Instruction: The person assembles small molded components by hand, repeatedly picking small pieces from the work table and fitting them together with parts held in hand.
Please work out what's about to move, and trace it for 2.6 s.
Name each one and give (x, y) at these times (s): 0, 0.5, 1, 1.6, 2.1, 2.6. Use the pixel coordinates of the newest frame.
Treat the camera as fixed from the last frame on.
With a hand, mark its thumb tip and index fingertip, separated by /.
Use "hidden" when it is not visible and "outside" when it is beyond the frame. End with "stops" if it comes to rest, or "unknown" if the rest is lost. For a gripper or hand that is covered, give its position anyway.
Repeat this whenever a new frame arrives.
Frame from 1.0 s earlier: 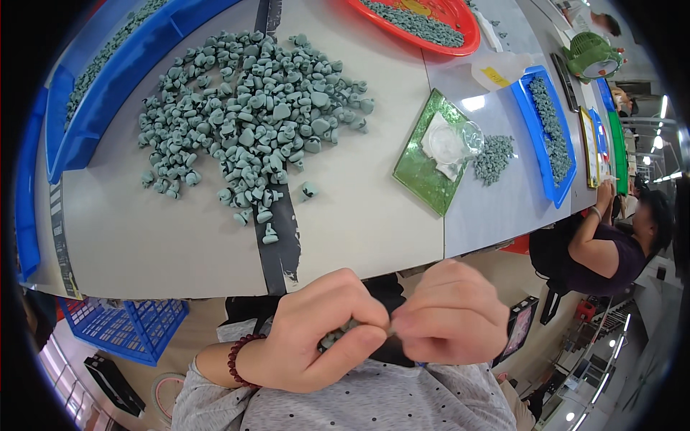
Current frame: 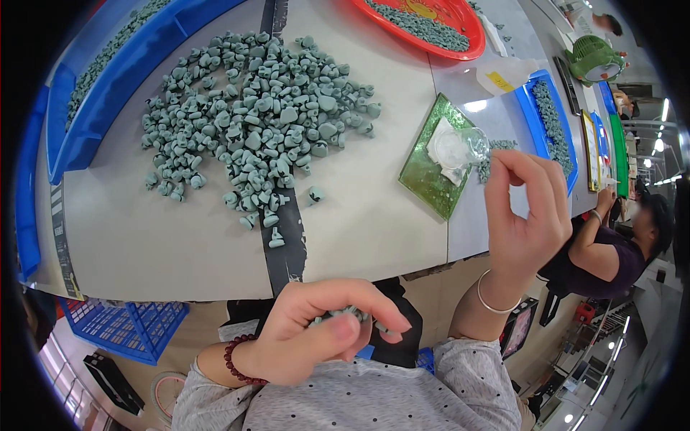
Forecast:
handful of gray-green molded parts: (336, 318) (322, 339) (313, 360) (315, 362) (336, 326) (353, 335)
gray-green molded part with dark markings: (381, 326) (386, 343) (387, 340) (385, 337) hidden hidden
tiny gray-green molded insert: hidden (424, 322) (398, 338) (392, 331) hidden hidden
left hand: (365, 320)/(384, 327) (382, 347)/(384, 332) (357, 340)/(367, 339) (367, 340)/(363, 339) (394, 348)/(365, 324) (364, 292)/(367, 317)
right hand: (499, 165)/(507, 162) (415, 311)/(432, 307) (400, 333)/(417, 329) (402, 339)/(400, 330) (381, 334)/(388, 320) (562, 172)/(566, 164)

